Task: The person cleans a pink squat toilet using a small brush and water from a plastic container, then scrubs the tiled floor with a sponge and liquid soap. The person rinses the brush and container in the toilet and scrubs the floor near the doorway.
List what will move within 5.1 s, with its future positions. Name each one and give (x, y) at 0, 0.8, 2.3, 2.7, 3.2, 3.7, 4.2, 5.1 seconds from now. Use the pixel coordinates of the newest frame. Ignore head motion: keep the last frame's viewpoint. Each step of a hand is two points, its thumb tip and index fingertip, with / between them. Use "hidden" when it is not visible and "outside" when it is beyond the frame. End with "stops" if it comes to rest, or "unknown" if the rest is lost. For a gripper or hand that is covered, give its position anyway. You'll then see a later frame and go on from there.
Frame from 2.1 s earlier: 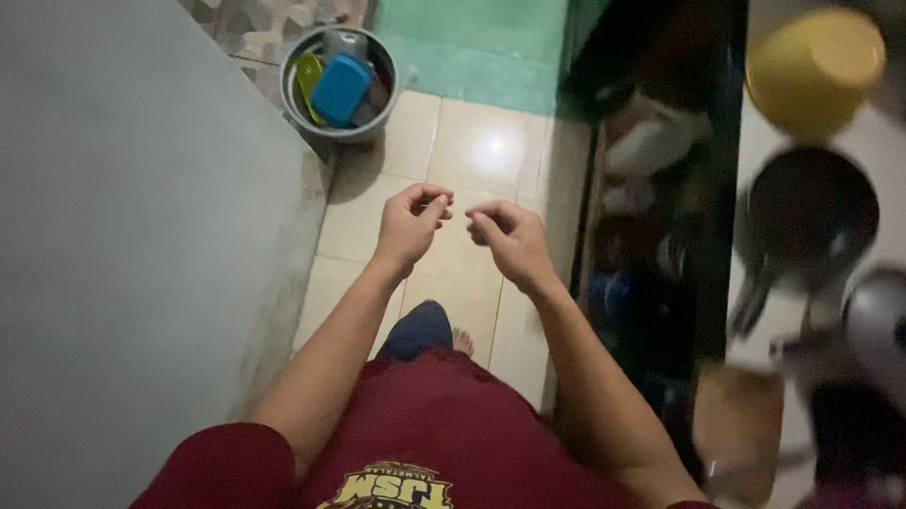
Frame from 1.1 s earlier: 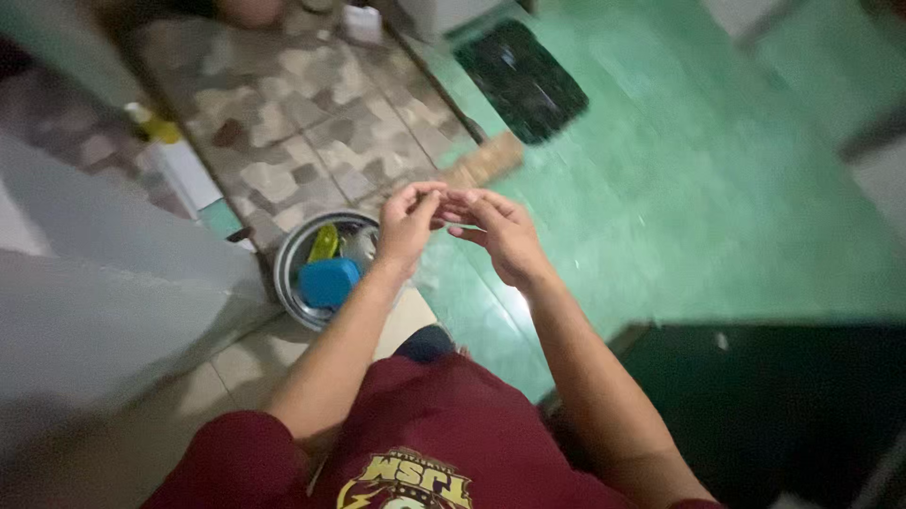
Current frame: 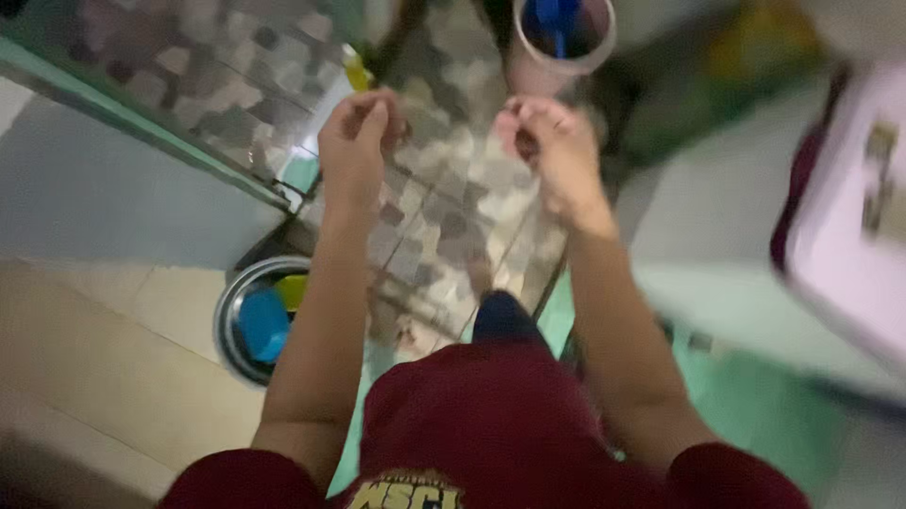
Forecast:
left hand: (383, 103)/(393, 100) outside outside outside outside outside outside outside
right hand: (525, 108)/(509, 106) outside outside outside outside outside outside outside

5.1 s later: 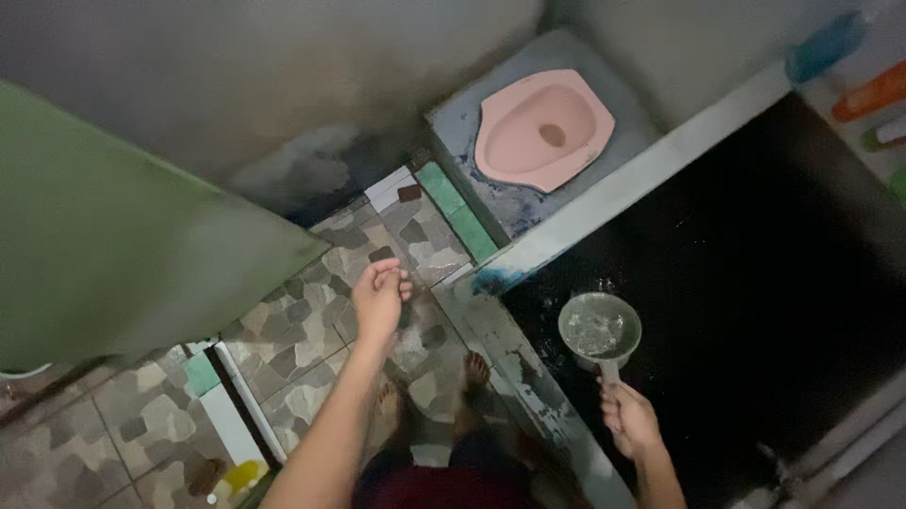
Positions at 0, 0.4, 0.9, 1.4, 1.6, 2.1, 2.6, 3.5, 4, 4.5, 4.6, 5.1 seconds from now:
grey-green plastic water dipper: (599, 329) (459, 323) (350, 285) (441, 201) (534, 254) (534, 290) (543, 284) stops
left hand: (394, 272)/(398, 264) (348, 266)/(351, 258) (210, 313)/(214, 303) (228, 295)/(234, 287) (254, 277)/(257, 268) (295, 269)/(301, 261) (149, 334)/(154, 325) outside outside outside outside outside
right hand: (610, 388)/(601, 383) (508, 407)/(495, 385) (373, 301)/(380, 298) (432, 284)/(437, 261) (496, 325)/(512, 317) (513, 365)/(522, 354) (437, 349)/(454, 327) outside outside outside outside outside

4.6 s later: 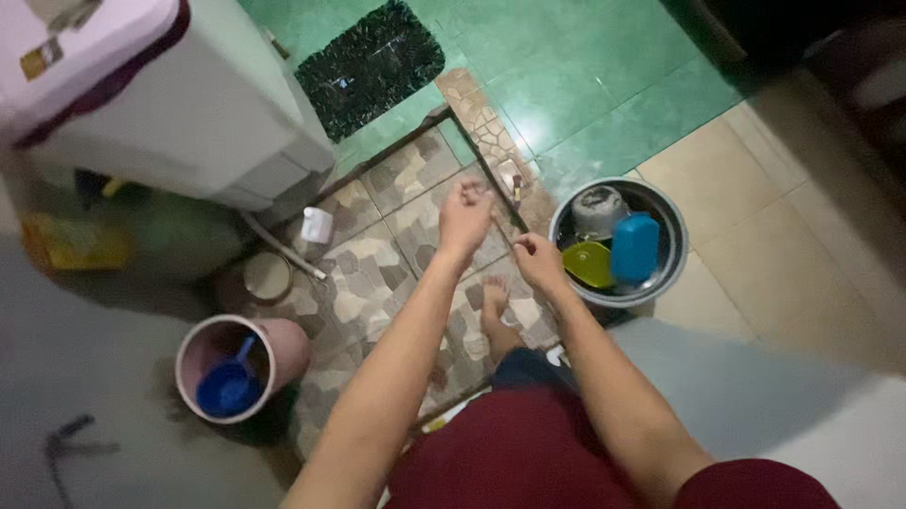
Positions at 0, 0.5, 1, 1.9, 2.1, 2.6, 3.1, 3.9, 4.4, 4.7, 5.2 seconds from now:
clear plastic container: (512, 177) (512, 177) (512, 177) (512, 182) (515, 174) (556, 127) (578, 243) outside outside outside outside
small brush with purple and yellow handle: (515, 189) (515, 189) (515, 189) (520, 191) (528, 184) (562, 164) (539, 317) outside outside outside outside
left hand: (492, 195)/(483, 186) (510, 132)/(507, 129) (500, 135)/(498, 141) (497, 194)/(498, 194) (504, 177)/(503, 177) (530, 127)/(522, 131) (551, 210)/(541, 215) outside outside outside outside
right hand: (516, 244)/(516, 242) (527, 202)/(530, 212) (517, 195)/(518, 208) (520, 197)/(522, 202) (527, 189)/(530, 193) (557, 172)/(567, 176) (536, 344)/(543, 345) outside outside outside outside

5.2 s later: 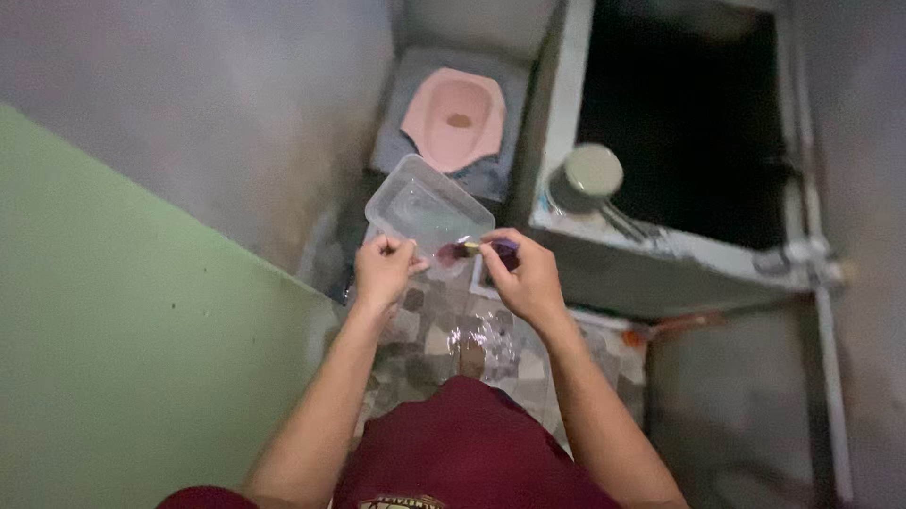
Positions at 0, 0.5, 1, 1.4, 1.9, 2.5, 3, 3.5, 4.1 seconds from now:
clear plastic container: (429, 213) (389, 115) (393, 45) (408, 51) (412, 99) (407, 91) (409, 95) stops
small brush with purple and yellow handle: (474, 249) (454, 120) (450, 66) (473, 62) (485, 134) (480, 147) (484, 148) (474, 148) (480, 139)
left hand: (411, 240)/(407, 251) (379, 143)/(379, 148) (384, 69)/(386, 75) (405, 63)/(407, 70) (412, 112)/(413, 115) (404, 102)/(403, 105) (406, 107)/(406, 109) stops
right hand: (484, 249)/(489, 238) (468, 120)/(465, 119) (465, 70)/(461, 68) (486, 63)/(483, 65) (492, 136)/(493, 139) (481, 147)/(480, 148) (487, 147)/(488, 149) (477, 148)/(479, 147) (482, 139)/(480, 139)

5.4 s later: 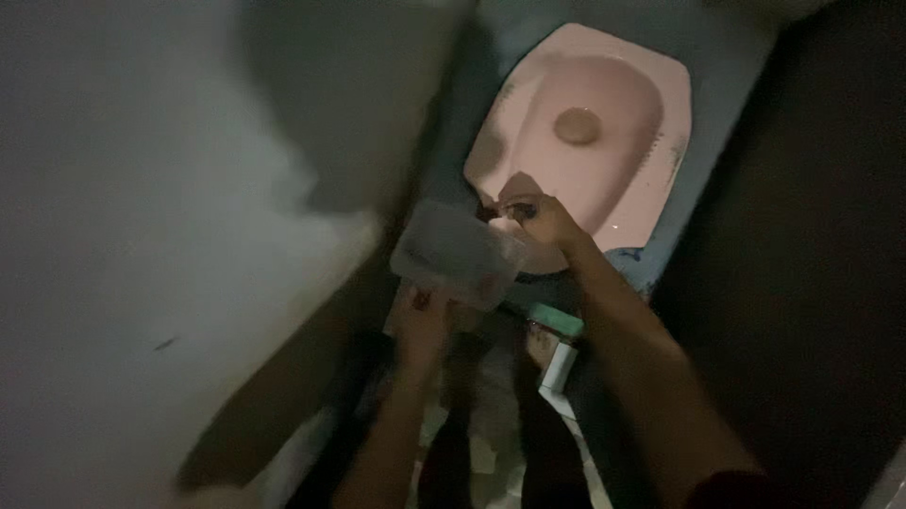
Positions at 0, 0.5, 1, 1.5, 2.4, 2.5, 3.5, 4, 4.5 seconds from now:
clear plastic container: (457, 254) (453, 209) (464, 219) (512, 231) (505, 225) (511, 219) (549, 216) (535, 212) (490, 246)
small brush with purple and yellow handle: (508, 213) (525, 226) (585, 279) (634, 254) (663, 220) (646, 213) (706, 160) (632, 210) (590, 261)
left hand: (441, 289)/(442, 294) (447, 242)/(452, 244) (448, 257)/(456, 260) (495, 265)/(498, 268) (489, 259)/(491, 264) (493, 257)/(495, 259) (526, 249)/(527, 256) (512, 250)/(508, 257) (474, 271)/(476, 273)
right hand: (510, 211)/(504, 204) (521, 229)/(513, 225) (594, 279)/(588, 279) (644, 260)/(642, 257) (664, 228)/(655, 224) (656, 222)/(652, 222) (711, 159)/(701, 164) (664, 219)/(644, 212) (600, 269)/(592, 262)

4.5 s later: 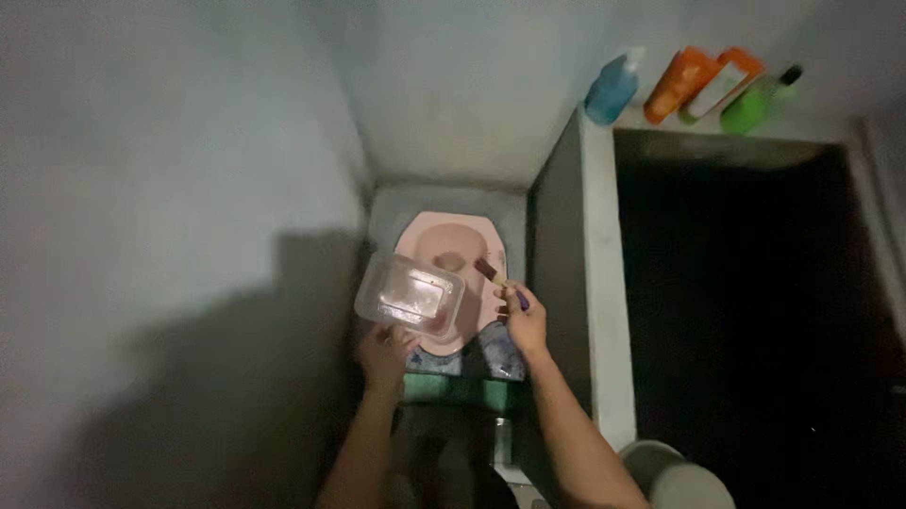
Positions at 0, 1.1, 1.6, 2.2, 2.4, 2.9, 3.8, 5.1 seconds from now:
clear plastic container: (409, 296) (413, 238) (409, 223) (382, 156) (386, 168) (380, 184) (386, 222) (407, 220)
small brush with purple and yellow handle: (501, 281) (482, 271) (456, 248) (505, 142) (509, 113) (496, 108) (539, 137) (556, 199)
left hand: (401, 321)/(404, 323) (407, 271)/(408, 269) (403, 259)/(405, 260) (382, 192)/(385, 191) (382, 203)/(389, 210) (377, 222)/(383, 221) (385, 262)/(386, 262) (402, 260)/(406, 259)
right hand: (509, 287)/(505, 282) (499, 281)/(492, 271) (472, 256)/(466, 243) (529, 145)/(516, 146) (520, 115)/(513, 112) (493, 111)/(492, 118) (537, 134)/(531, 132) (564, 206)/(556, 202)

